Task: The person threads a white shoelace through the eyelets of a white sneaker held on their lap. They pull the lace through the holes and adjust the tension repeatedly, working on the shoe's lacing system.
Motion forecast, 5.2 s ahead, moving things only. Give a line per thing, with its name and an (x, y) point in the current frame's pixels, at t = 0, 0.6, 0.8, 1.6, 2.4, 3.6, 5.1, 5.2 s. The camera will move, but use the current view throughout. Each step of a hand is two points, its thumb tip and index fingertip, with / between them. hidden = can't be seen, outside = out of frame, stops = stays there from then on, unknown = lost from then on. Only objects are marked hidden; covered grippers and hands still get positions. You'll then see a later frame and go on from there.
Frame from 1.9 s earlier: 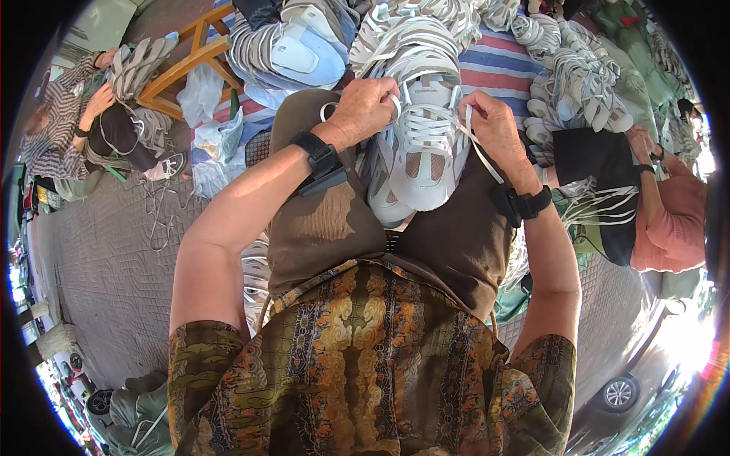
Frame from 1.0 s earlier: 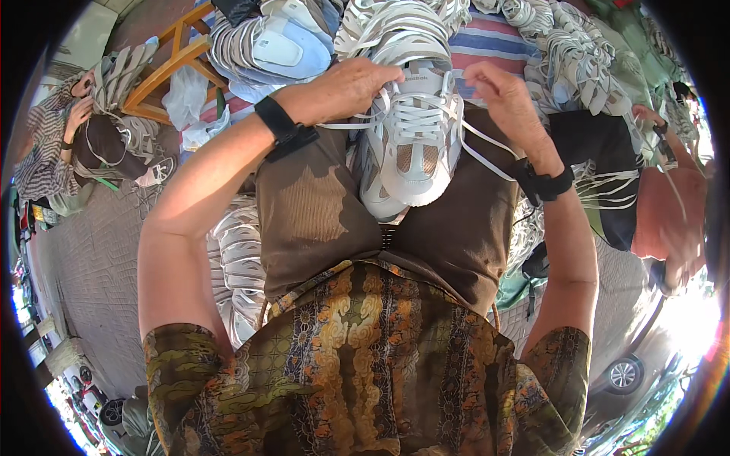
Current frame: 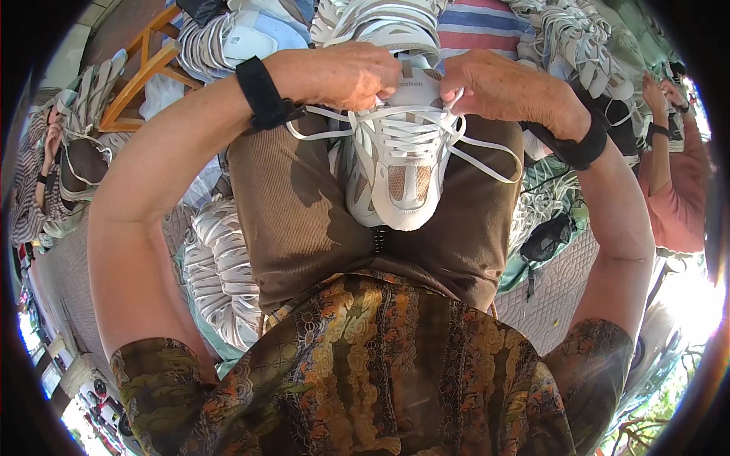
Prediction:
white sneaker upper: (408, 154) (409, 155) (411, 155) (398, 181) (410, 145) stops
white shoelace: (409, 125) (411, 127) (414, 127) (398, 151) (416, 122) (406, 108) (420, 107) (420, 106)
left hand: (373, 94)/(374, 90) (387, 92)/(382, 84) (391, 97)/(396, 91) (477, 338)/(496, 328) (385, 79)/(382, 80) (257, 79)/(262, 72) (374, 95)/(380, 92) (373, 99)/(380, 96)
right hand: (463, 106)/(451, 94) (451, 96)/(453, 94) (444, 95)/(446, 94) (276, 68)/(282, 69) (461, 129)/(465, 134) (454, 101)/(450, 109) (510, 75)/(504, 68) (512, 73)/(506, 67)

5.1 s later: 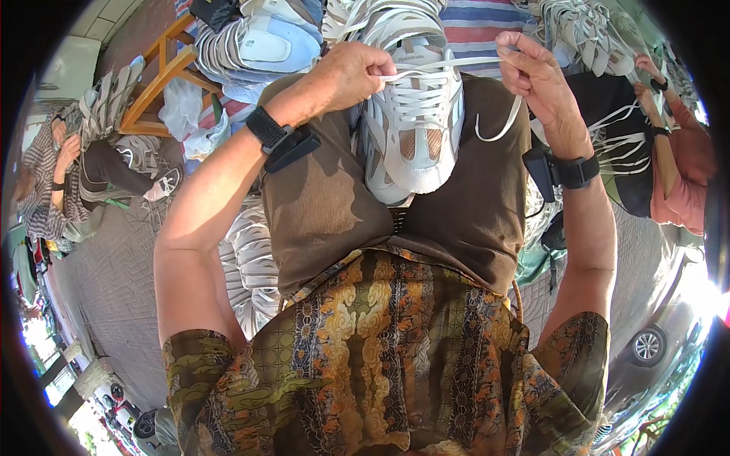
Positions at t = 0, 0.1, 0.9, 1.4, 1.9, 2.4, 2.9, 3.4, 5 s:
left hand: (381, 79)/(387, 77) (381, 82)/(387, 80) (379, 88)/(388, 84) (369, 118)/(379, 110) (372, 106)/(382, 102) (366, 77)/(373, 74) (378, 95)/(366, 94) (373, 84)/(363, 88) (379, 93)/(386, 78)
right hand: (504, 49)/(498, 44) (505, 46)/(499, 42) (524, 91)/(517, 79) (530, 50)/(520, 35) (540, 52)/(534, 36) (543, 86)/(543, 69) (457, 72)/(453, 62) (450, 76)/(446, 68) (466, 83)/(459, 75)

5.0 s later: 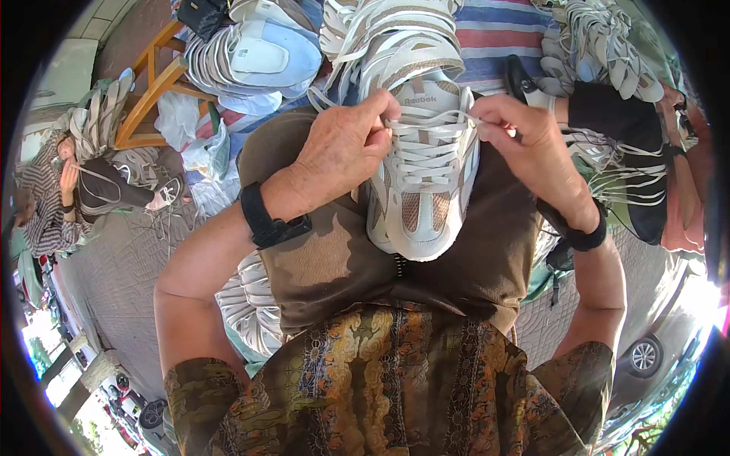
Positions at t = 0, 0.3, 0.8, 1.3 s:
left hand: (385, 133)/(393, 116) (389, 136)/(395, 123) (384, 135)/(384, 127) (388, 162)/(412, 139)
right hand: (486, 129)/(480, 117) (485, 110)/(478, 108) (471, 120)/(463, 119) (464, 134)/(458, 131)

